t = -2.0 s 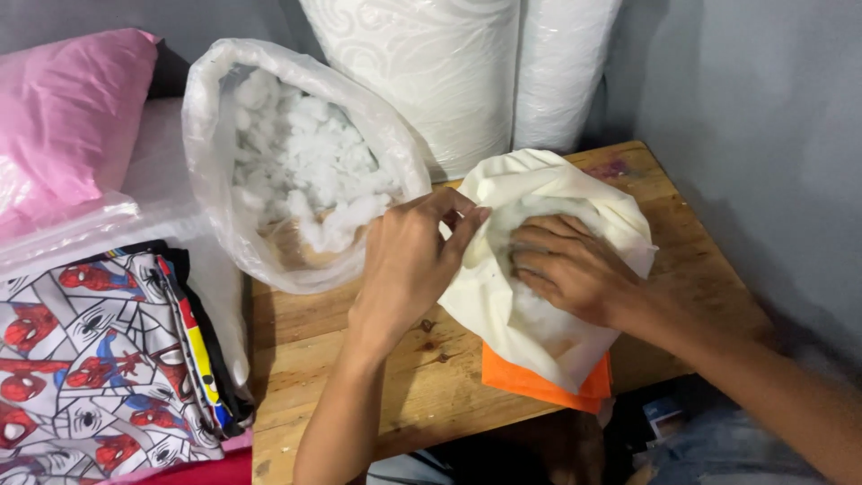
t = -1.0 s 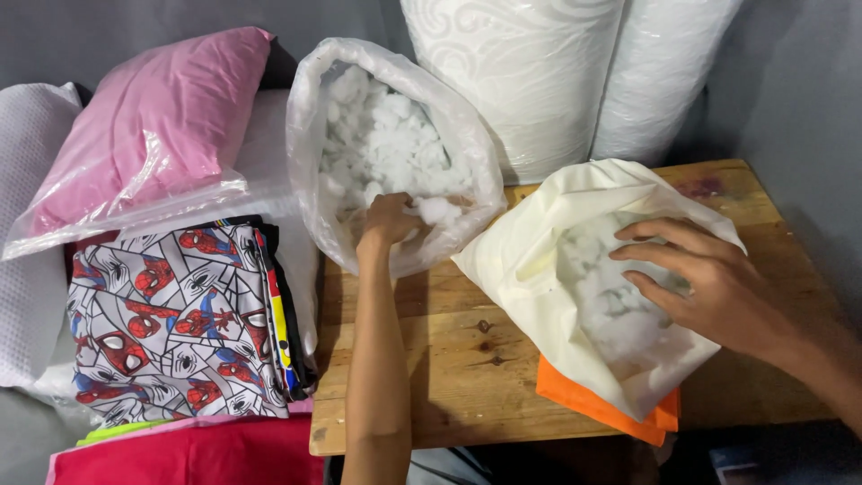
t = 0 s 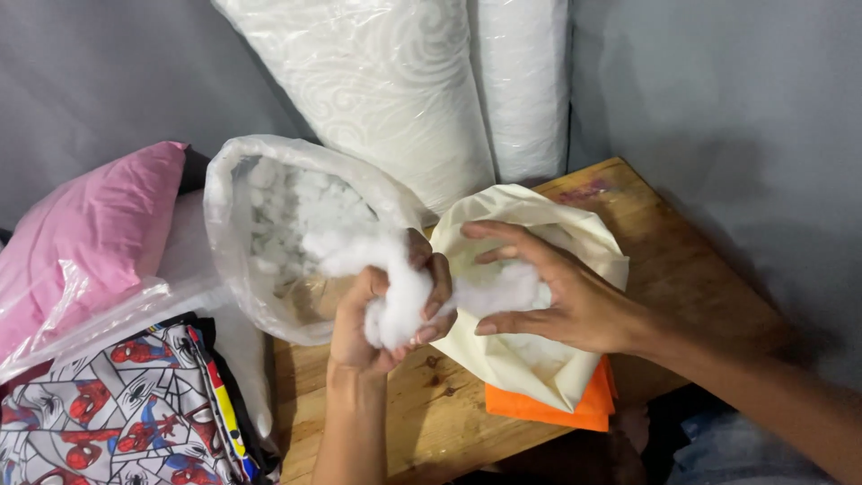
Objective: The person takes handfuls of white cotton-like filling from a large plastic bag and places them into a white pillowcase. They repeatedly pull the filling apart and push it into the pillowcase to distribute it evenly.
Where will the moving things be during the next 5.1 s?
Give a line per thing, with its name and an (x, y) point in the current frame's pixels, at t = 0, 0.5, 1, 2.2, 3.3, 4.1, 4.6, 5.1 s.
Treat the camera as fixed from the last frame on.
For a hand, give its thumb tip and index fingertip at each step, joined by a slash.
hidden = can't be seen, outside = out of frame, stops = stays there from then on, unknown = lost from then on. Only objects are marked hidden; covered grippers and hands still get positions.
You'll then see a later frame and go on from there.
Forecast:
handful of white fiber filling: (395, 290) (424, 296) (439, 313) (377, 273) (438, 258) (452, 288) (438, 302) (411, 328)
left hand: (397, 288)/(414, 272) (454, 271)/(457, 277) (462, 286)/(468, 277) (369, 262)/(414, 258) (460, 243)/(487, 265) (470, 275)/(477, 267) (501, 306)/(474, 286) (423, 342)/(442, 360)
right hand: (484, 335)/(467, 232) (516, 286)/(516, 249) (515, 303)/(497, 268) (541, 300)/(522, 293) (541, 301)/(528, 261) (536, 294)/(510, 260) (520, 288)/(529, 285) (551, 224)/(561, 218)

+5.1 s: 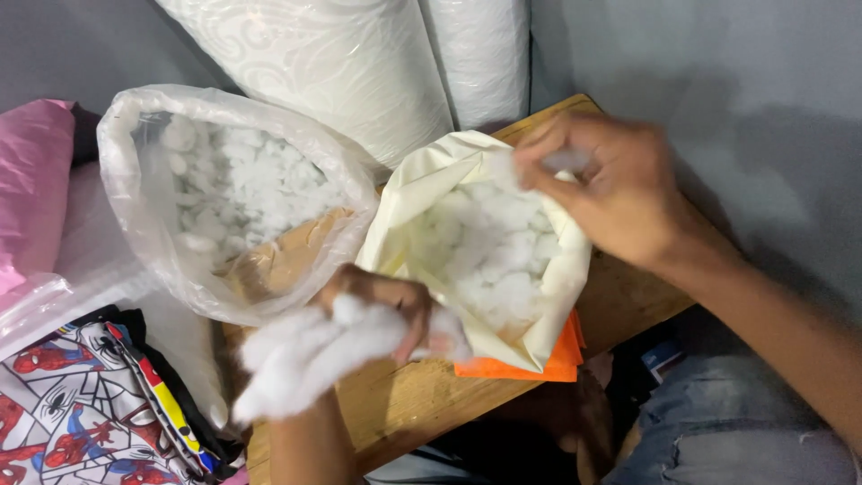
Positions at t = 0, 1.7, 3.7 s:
handful of white fiber filling: (323, 350) (365, 263) (345, 254)
left hand: (364, 337)/(394, 347) (426, 261)/(435, 243) (430, 229)/(434, 215)
right hand: (512, 178)/(524, 171) (477, 268)/(486, 251) (485, 229)/(492, 219)

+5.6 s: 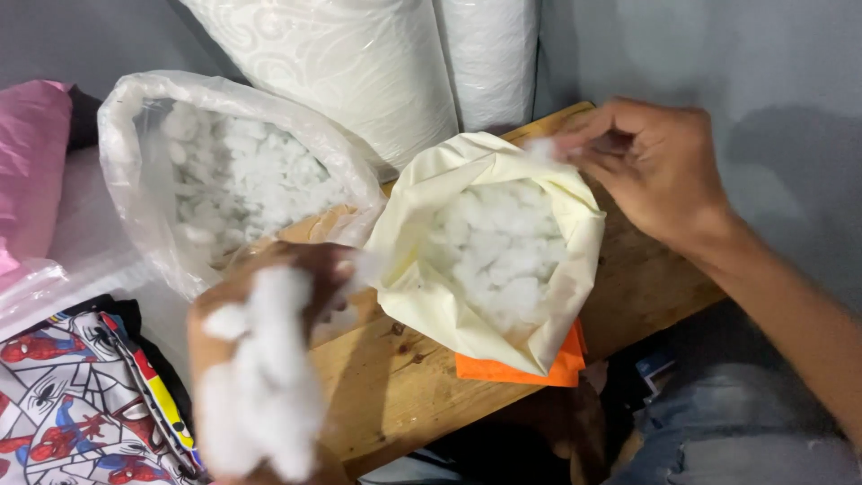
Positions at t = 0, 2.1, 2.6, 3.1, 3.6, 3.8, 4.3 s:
handful of white fiber filling: (263, 370) (382, 253) (412, 259) (404, 257) (510, 216) (484, 215) (453, 216)
left hand: (287, 303)/(294, 276) (441, 233)/(419, 203) (463, 241)/(454, 200) (473, 221)/(455, 203) (474, 226)/(472, 169) (481, 226)/(474, 216) (395, 188)/(395, 200)
right hand: (559, 155)/(564, 146) (463, 289)/(470, 207) (492, 260)/(496, 224) (491, 250)/(506, 225) (524, 200)/(545, 163) (505, 225)/(518, 196) (521, 208)/(536, 173)

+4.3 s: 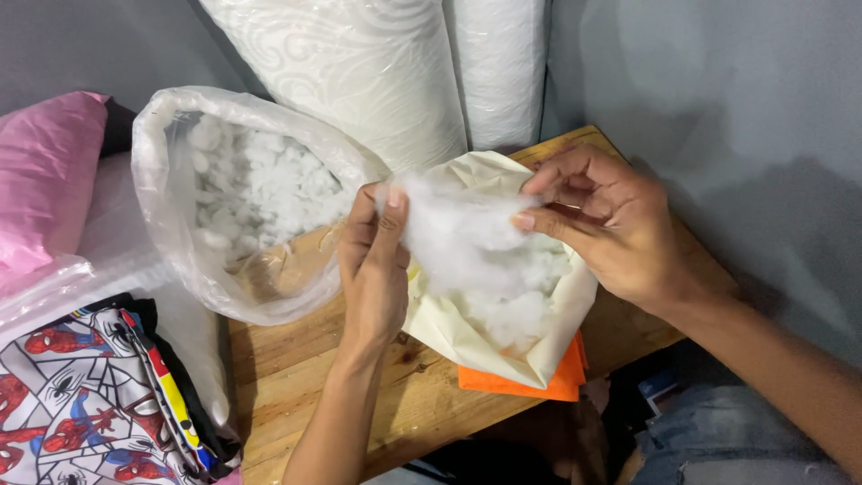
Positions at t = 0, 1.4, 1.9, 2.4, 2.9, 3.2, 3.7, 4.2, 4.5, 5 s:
handful of white fiber filling: (458, 229) (444, 252) (281, 294) (387, 253) (416, 236) (435, 248) (403, 225) (338, 230) (342, 231) (386, 224)
left hand: (405, 201)/(404, 212) (472, 264)/(480, 257) (280, 289)/(315, 291) (400, 225)/(428, 234) (416, 198)/(433, 237) (449, 231)/(472, 228) (457, 231)/(452, 233) (396, 217)/(379, 205) (400, 219)/(393, 223) (447, 228)/(433, 224)
right hand: (521, 224)/(535, 192) (518, 253)/(495, 241) (537, 204)/(536, 188) (493, 272)/(466, 253) (510, 303)/(481, 223) (504, 269)/(502, 257) (503, 261)/(501, 250) (509, 246)/(499, 198) (514, 264)/(510, 252) (532, 237)/(505, 228)

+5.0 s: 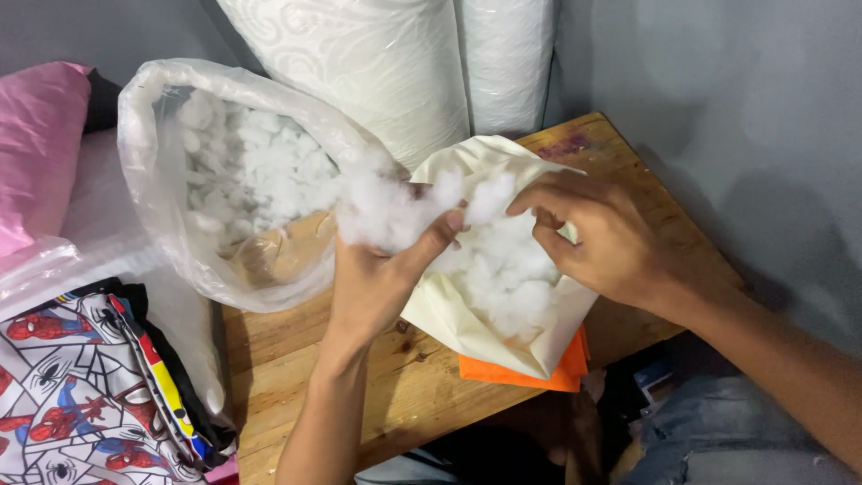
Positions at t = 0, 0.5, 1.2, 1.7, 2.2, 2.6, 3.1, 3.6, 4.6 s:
handful of white fiber filling: (393, 209) (415, 206) (367, 210) (432, 209) (437, 215) (451, 226) (426, 222) (412, 216) (395, 221)
left hand: (458, 214)/(443, 210) (473, 212)/(477, 232) (431, 198)/(430, 203) (480, 216)/(486, 233) (474, 209)/(468, 195) (510, 253)/(484, 220) (490, 222)/(464, 219) (478, 216)/(456, 196) (429, 221)/(392, 229)
right hand: (543, 225)/(514, 215) (534, 213)/(533, 202) (528, 252)/(517, 238) (527, 234)/(523, 201) (521, 260)/(512, 231) (517, 243)/(519, 232) (508, 281)/(510, 208) (504, 249)/(520, 250) (509, 241)/(498, 213)

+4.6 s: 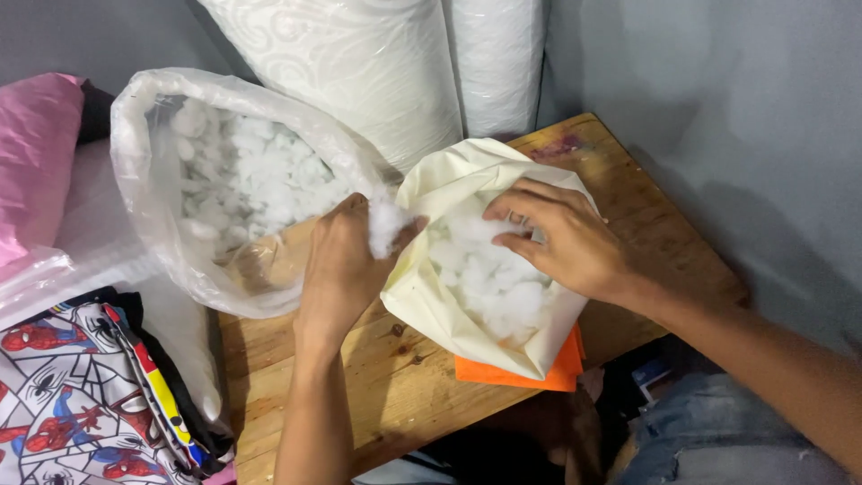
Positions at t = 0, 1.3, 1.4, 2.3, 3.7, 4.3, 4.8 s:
handful of white fiber filling: (387, 224) (365, 206) (372, 212) (376, 210) (374, 212) (379, 215) (372, 212)
left hand: (420, 223)/(384, 231) (415, 195)/(375, 219) (418, 202)/(379, 224) (423, 199)/(381, 228) (436, 201)/(392, 235) (433, 199)/(389, 229) (424, 195)/(382, 227)
right hand: (500, 241)/(489, 213) (436, 274)/(443, 271) (435, 248)/(435, 239) (462, 237)/(459, 234) (464, 250)/(453, 230) (526, 302)/(485, 242) (519, 273)/(505, 257)

